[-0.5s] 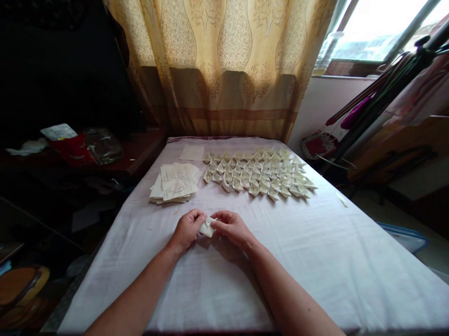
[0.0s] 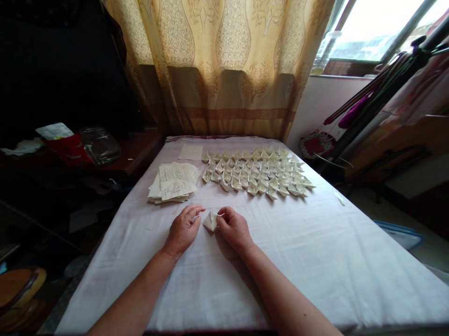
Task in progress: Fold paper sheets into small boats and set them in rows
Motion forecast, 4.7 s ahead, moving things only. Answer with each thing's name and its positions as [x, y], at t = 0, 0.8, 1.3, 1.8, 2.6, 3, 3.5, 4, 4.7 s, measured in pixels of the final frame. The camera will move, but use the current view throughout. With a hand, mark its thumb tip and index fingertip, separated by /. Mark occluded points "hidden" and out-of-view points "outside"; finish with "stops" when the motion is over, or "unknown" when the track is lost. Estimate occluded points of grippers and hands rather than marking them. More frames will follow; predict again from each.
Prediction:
left hand: [201, 218]/[206, 211] [214, 229]/[218, 224] [210, 222]/[215, 220] [201, 219]/[210, 221] [208, 225]/[216, 222] [207, 229]/[217, 216] [205, 232]/[215, 217] [207, 224]/[216, 217] [212, 220]/[215, 219]
right hand: [219, 218]/[216, 217] [222, 221]/[220, 225] [219, 221]/[221, 221] [217, 230]/[213, 231] [219, 235]/[209, 231] [218, 224]/[209, 223] [220, 227]/[213, 221] [220, 221]/[212, 218] [220, 218]/[216, 218]

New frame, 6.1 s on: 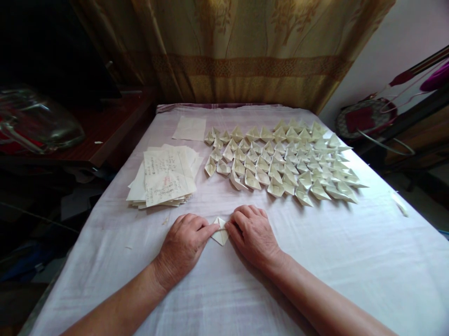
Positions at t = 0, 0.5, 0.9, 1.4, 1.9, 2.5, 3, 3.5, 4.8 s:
folded paper boat: [220, 231] [220, 230] [220, 230] [218, 231] [220, 230] [223, 232] [235, 219] [231, 220] [223, 233]
left hand: [211, 232]/[219, 227] [210, 233]/[220, 228] [205, 238]/[220, 230] [204, 237]/[215, 233] [212, 233]/[212, 236] [220, 224]/[220, 225] [228, 217]/[225, 217] [225, 220]/[225, 225] [216, 238]/[215, 243]
right hand: [228, 221]/[232, 228] [228, 220]/[231, 227] [225, 222]/[224, 224] [221, 225]/[223, 225] [229, 224]/[229, 226] [237, 220]/[231, 222] [233, 224]/[230, 225] [239, 220]/[234, 221] [232, 232]/[236, 238]

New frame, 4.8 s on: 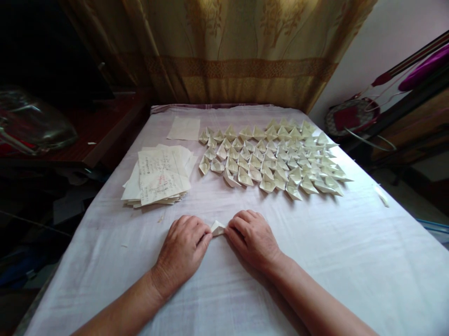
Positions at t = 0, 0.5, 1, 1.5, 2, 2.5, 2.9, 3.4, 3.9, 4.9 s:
left hand: [210, 234]/[210, 238] [209, 229]/[206, 234] [210, 231]/[208, 232] [210, 230]/[219, 224] [211, 231]/[220, 221] [212, 231]/[219, 223] [212, 230]/[219, 224] [211, 227]/[219, 220] [215, 228]/[221, 221] [210, 227]/[218, 216]
right hand: [226, 228]/[230, 234] [227, 225]/[232, 233] [226, 226]/[229, 230] [225, 225]/[226, 230] [219, 229]/[226, 229] [225, 226]/[227, 229] [228, 225]/[226, 228] [226, 228]/[225, 226] [222, 226]/[222, 233] [222, 224]/[217, 221]

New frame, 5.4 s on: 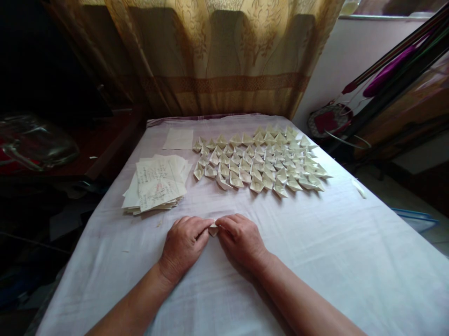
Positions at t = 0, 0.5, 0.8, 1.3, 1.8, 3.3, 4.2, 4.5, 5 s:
folded paper boat: [213, 229] [213, 227] [212, 227] [212, 230] [212, 228] [212, 228] [216, 235] [216, 237] [215, 243]
left hand: [204, 230]/[214, 224] [201, 237]/[215, 227] [200, 240]/[213, 232] [200, 240]/[213, 232] [200, 244]/[215, 236] [204, 241]/[215, 238] [214, 235]/[214, 236] [214, 240]/[212, 243] [214, 243]/[212, 246]
right hand: [222, 227]/[216, 228] [219, 229]/[214, 232] [218, 232]/[213, 234] [220, 229]/[212, 225] [220, 230]/[213, 225] [219, 232]/[212, 228] [217, 236]/[219, 241] [219, 237]/[221, 246] [221, 234]/[219, 244]

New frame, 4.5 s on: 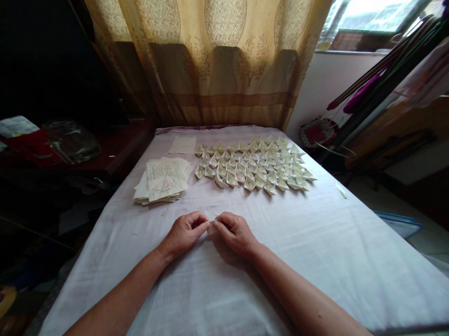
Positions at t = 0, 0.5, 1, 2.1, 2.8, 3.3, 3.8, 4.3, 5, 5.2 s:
folded paper boat: [212, 223] [211, 227] [212, 220] [211, 221] [212, 222] [209, 214] stops
left hand: [210, 224]/[208, 229] [210, 225]/[209, 229] [209, 218]/[208, 222] [208, 225]/[209, 227] [207, 220]/[208, 223] [196, 214]/[196, 217] [206, 222]/[210, 221] [207, 220]/[206, 223] [205, 215]/[204, 216] [203, 215]/[203, 216]
right hand: [215, 223]/[217, 231] [216, 220]/[215, 229] [218, 216]/[217, 225] [212, 221]/[210, 223] [216, 216]/[214, 220] [223, 212]/[221, 217] [218, 218]/[216, 219] [211, 221]/[212, 223] [215, 215]/[215, 216] [214, 216]/[213, 218]

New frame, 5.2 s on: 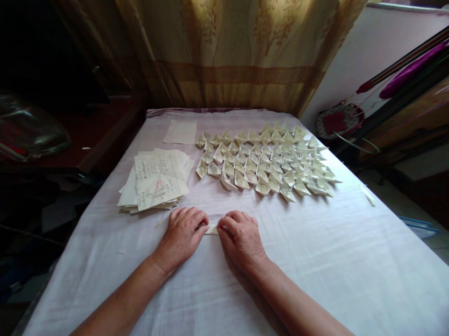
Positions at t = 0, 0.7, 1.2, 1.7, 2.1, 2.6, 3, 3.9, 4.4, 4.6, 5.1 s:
folded paper boat: [212, 229] [212, 229] [214, 229] [212, 228] [213, 231] [215, 236] [222, 222] [215, 229] [214, 228] [214, 229] [218, 234]
left hand: [206, 226]/[206, 228] [200, 227]/[201, 228] [209, 231]/[206, 227] [209, 229]/[209, 215] [212, 233]/[213, 220] [210, 229]/[211, 238] [218, 229]/[213, 219] [223, 235]/[221, 235] [223, 236]/[219, 235] [223, 236]/[219, 234] [222, 240]/[217, 236]
right hand: [220, 227]/[219, 229] [226, 230]/[223, 230] [224, 232]/[224, 222] [225, 230]/[224, 233] [221, 234]/[221, 238] [223, 237]/[222, 245] [231, 226]/[225, 229] [222, 238]/[218, 227] [221, 237]/[219, 231] [221, 237]/[220, 228] [223, 234]/[222, 222]

